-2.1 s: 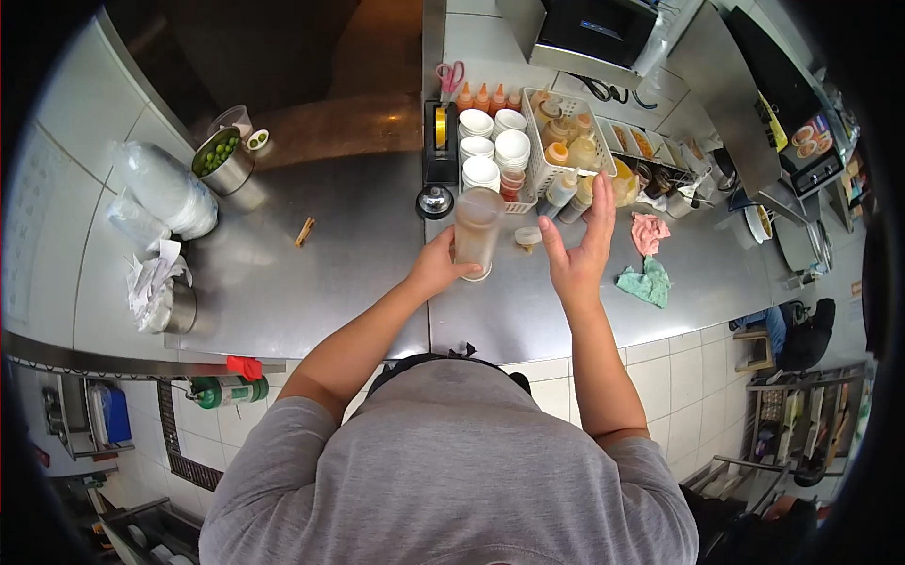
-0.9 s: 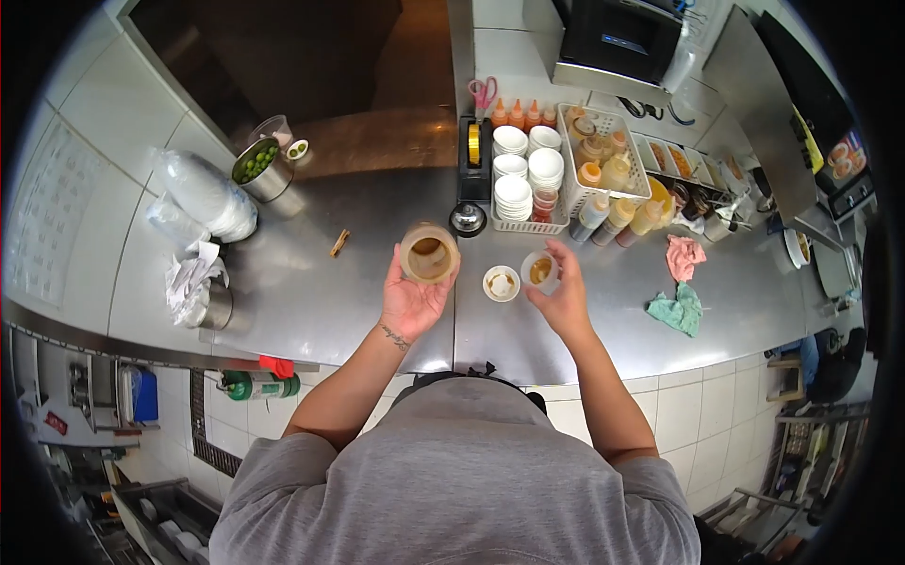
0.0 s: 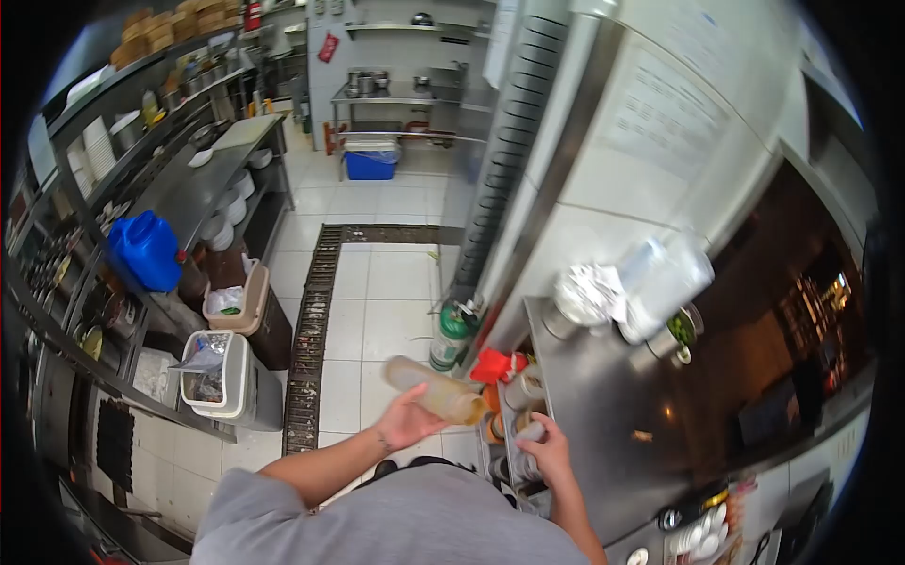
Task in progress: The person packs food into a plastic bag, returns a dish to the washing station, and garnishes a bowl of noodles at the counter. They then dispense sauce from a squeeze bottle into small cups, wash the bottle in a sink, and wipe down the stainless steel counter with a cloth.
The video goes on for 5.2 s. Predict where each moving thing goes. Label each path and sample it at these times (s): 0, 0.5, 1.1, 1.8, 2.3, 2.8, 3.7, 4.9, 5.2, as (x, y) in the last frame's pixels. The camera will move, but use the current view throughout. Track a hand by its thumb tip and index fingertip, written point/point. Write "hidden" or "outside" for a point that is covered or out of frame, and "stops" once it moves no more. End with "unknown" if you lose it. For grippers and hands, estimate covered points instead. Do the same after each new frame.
translucent squeeze bottle: (436, 391) (313, 267) (344, 176) (362, 133) (394, 82) (418, 80) (419, 80) (445, 71) (444, 74)
translucent bottle cap: (530, 435) (428, 291) (400, 167) (431, 123) (439, 84) (442, 80) (448, 73) stops
left hand: (424, 384)/(450, 391) (304, 256)/(320, 268) (301, 257)/(291, 268) (364, 130)/(358, 136) (391, 78)/(395, 83) (415, 77)/(419, 81) (425, 83)/(420, 81) (441, 83)/(437, 83) (439, 77)/(435, 82)
right hand: (517, 443)/(532, 420) (423, 302)/(431, 296) (395, 172)/(402, 172) (427, 123)/(434, 129) (435, 87)/(439, 86) (456, 83)/(456, 78) (444, 76)/(449, 73) stops

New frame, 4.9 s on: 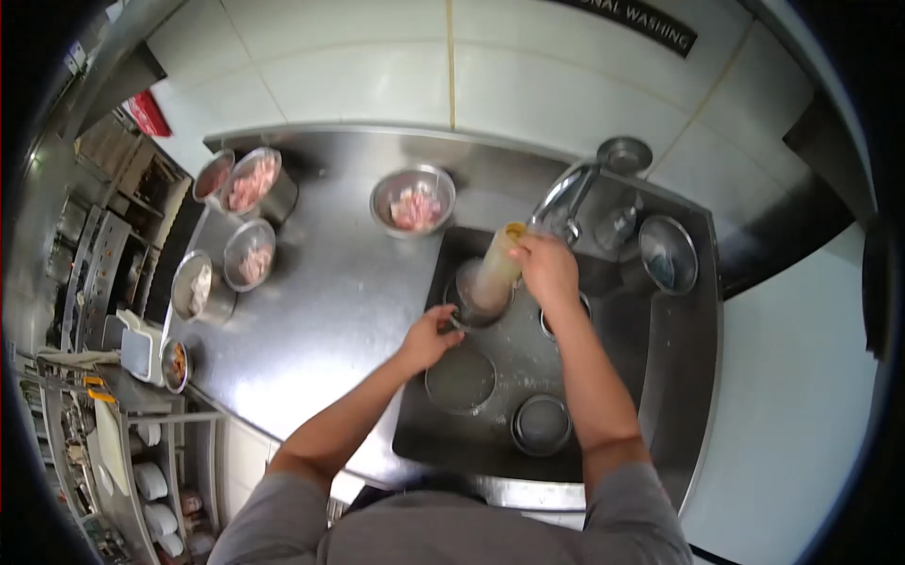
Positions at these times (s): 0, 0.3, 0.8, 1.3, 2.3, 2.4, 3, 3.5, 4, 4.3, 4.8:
translucent squeeze bottle: (499, 266) (494, 262) (467, 218) (457, 222) (508, 261) (505, 270) (491, 264) (481, 335) (485, 284) (494, 291) (505, 312)
translucent bottle cap: (534, 271) (538, 277) (509, 282) (506, 273) hidden hidden (538, 268) (600, 284) (537, 269) (592, 305) (662, 356)
left hand: (462, 336)/(450, 306) (456, 301)/(444, 292) (447, 223)/(414, 196) (455, 224)/(421, 202) (451, 367)/(452, 346) (454, 375)/(455, 354) (514, 286)/(496, 235) (504, 297)/(508, 316) (503, 293)/(486, 244) (518, 290)/(498, 246) (531, 289)/(522, 288)
right hand: (511, 254)/(520, 252) (529, 256)/(529, 253) (523, 255)/(502, 255) (516, 237)/(500, 243) (506, 244)/(526, 249) (511, 250)/(530, 257) (520, 253)/(522, 250) (599, 253)/(596, 255) (524, 246)/(529, 243) (635, 317)/(652, 317) (672, 267)/(673, 254)

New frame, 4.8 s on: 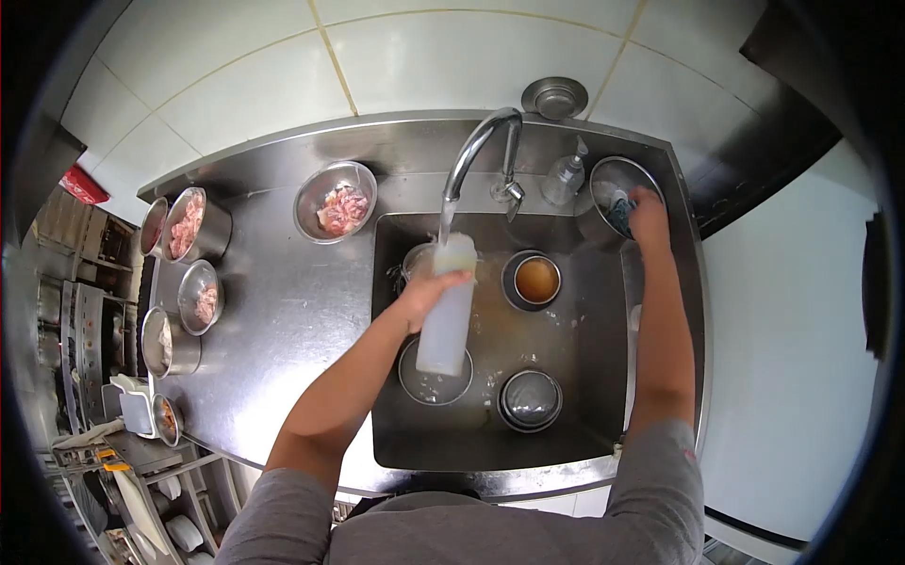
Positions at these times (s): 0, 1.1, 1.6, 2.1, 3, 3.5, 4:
translucent squeeze bottle: (447, 304) (476, 353) (434, 307) (432, 294) (434, 250) (445, 389) (426, 396)
translucent bottle cap: (639, 319) (639, 319) (639, 319) (639, 319) (514, 286) (426, 264) (416, 254)
blue sponge: (622, 213) (530, 263) (497, 268) (621, 194) stops
left hand: (469, 274)/(463, 272) (484, 348)/(501, 309) (466, 325)/(459, 266) (425, 295)/(451, 268) (455, 266)/(428, 225) (436, 344)/(454, 359) (417, 347)/(442, 363)
right hand: (635, 212)/(633, 197) (524, 251)/(493, 242) (496, 255)/(508, 254) (456, 229)/(452, 219) (617, 293)/(632, 280) (458, 249)/(445, 240) (434, 252)/(432, 231)

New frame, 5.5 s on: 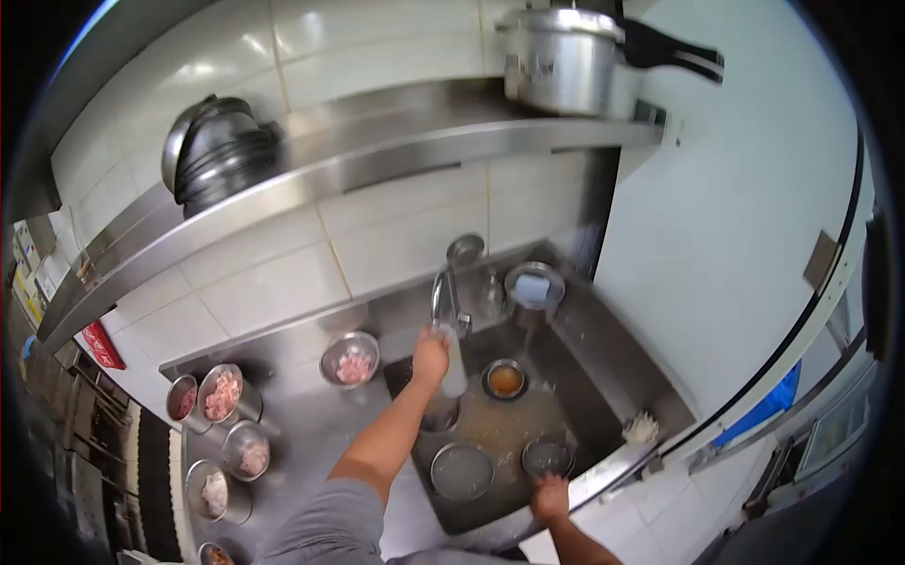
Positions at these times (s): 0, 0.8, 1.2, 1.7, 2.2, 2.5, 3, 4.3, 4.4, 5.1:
translucent squeeze bottle: (448, 359) (472, 324) (487, 341) (449, 359) (454, 356) (454, 367) (478, 353) (470, 368) (467, 365) (464, 386)
left hand: (445, 347)/(442, 347) (462, 361)/(477, 356) (442, 345)/(453, 344) (446, 347)/(442, 344) (451, 344)/(445, 344) (432, 343)/(430, 347) (447, 388)/(448, 385) (451, 359)/(456, 365) (449, 358)/(456, 363) (446, 379)/(444, 380)
right hand: (537, 489)/(535, 483) (539, 487)/(535, 480) (539, 488)/(535, 479) (539, 488)/(536, 479) (539, 488)/(536, 480) (539, 488)/(535, 480) (537, 484)/(532, 477) (420, 350)/(417, 344) (419, 364)/(417, 358) (433, 330)/(428, 336)

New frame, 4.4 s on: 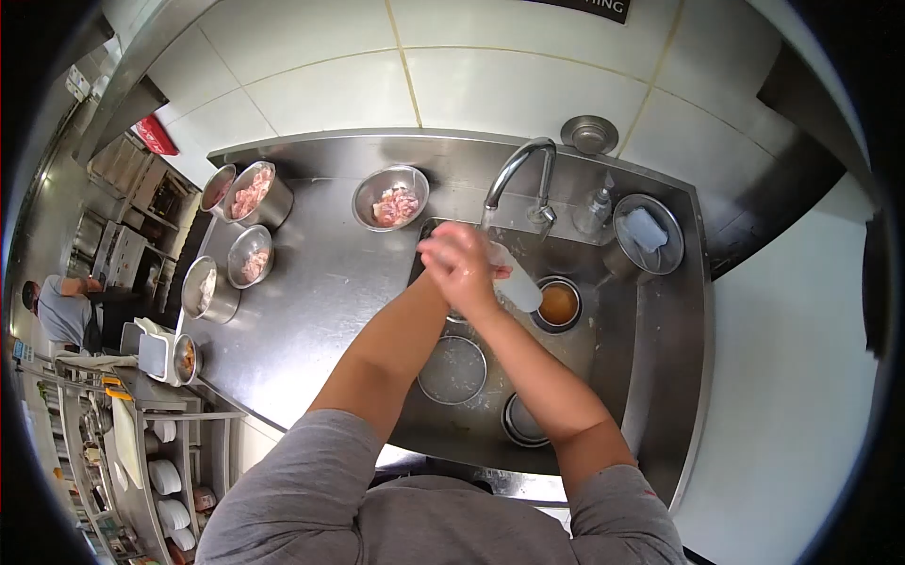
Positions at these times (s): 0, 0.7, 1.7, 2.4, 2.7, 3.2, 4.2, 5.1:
translucent squeeze bottle: (511, 277) (493, 299) (467, 353) (367, 486) (164, 526) outside outside outside
translucent bottle cap: (466, 237) (480, 235) (519, 382) hidden hidden hidden hidden hidden
left hand: (495, 257)/(501, 266) (478, 278)/(475, 277) (430, 350)/(438, 355) (237, 505)/(241, 499) outside/(228, 557) outside outside unknown
right hand: (430, 257)/(429, 248) (489, 215)/(480, 217) (472, 365)/(483, 324) (366, 479)/(356, 440) (177, 529)/(155, 507) (241, 496)/(238, 484) outside outside

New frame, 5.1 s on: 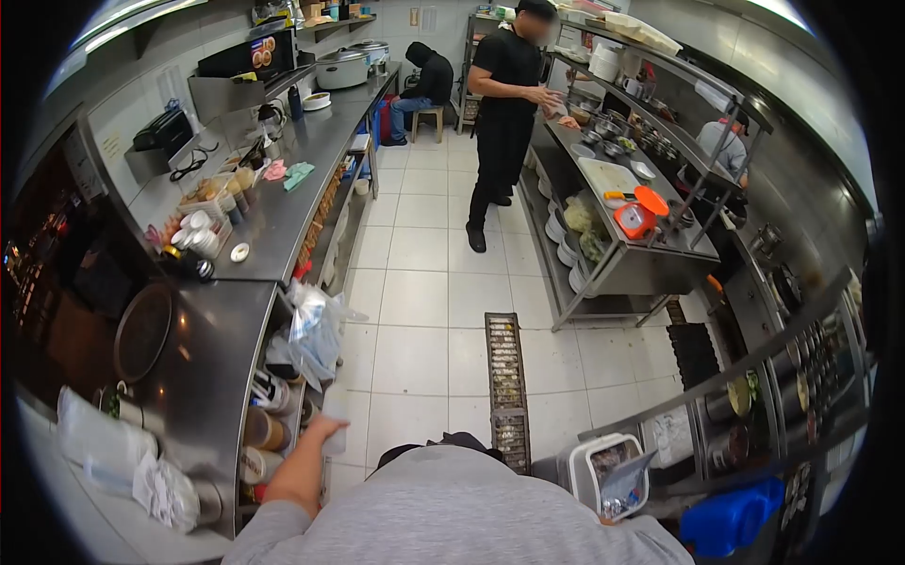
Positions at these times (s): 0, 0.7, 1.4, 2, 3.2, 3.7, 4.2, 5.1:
translucent squeeze bottle: (335, 420) (333, 243) (307, 132) (307, 131) (287, 131) (288, 127) (287, 120) (350, 98)
translucent bottle cap: hidden (462, 216) (418, 176) (326, 134) stops
green cloth: (297, 175) (297, 175) (297, 175) (291, 170) (280, 189) (276, 188) (272, 187) (291, 145)
pink cloth: (276, 169) (276, 169) (276, 169) (276, 169) (273, 188) (271, 185) (268, 182) (287, 150)
left hand: (352, 425)/(335, 419) (339, 238)/(324, 246) (317, 132)/(300, 131) (297, 156)/(291, 156) (296, 176)/(284, 173) (292, 175)/(282, 172) (287, 175)/(279, 170) (302, 139)/(290, 138)
right hand: (535, 499)/(541, 499) (448, 199)/(451, 202) (404, 159)/(408, 164) (324, 126)/(322, 117) (287, 135)/(279, 123) (286, 127)/(287, 114) (287, 123)/(290, 108) (355, 92)/(363, 84)

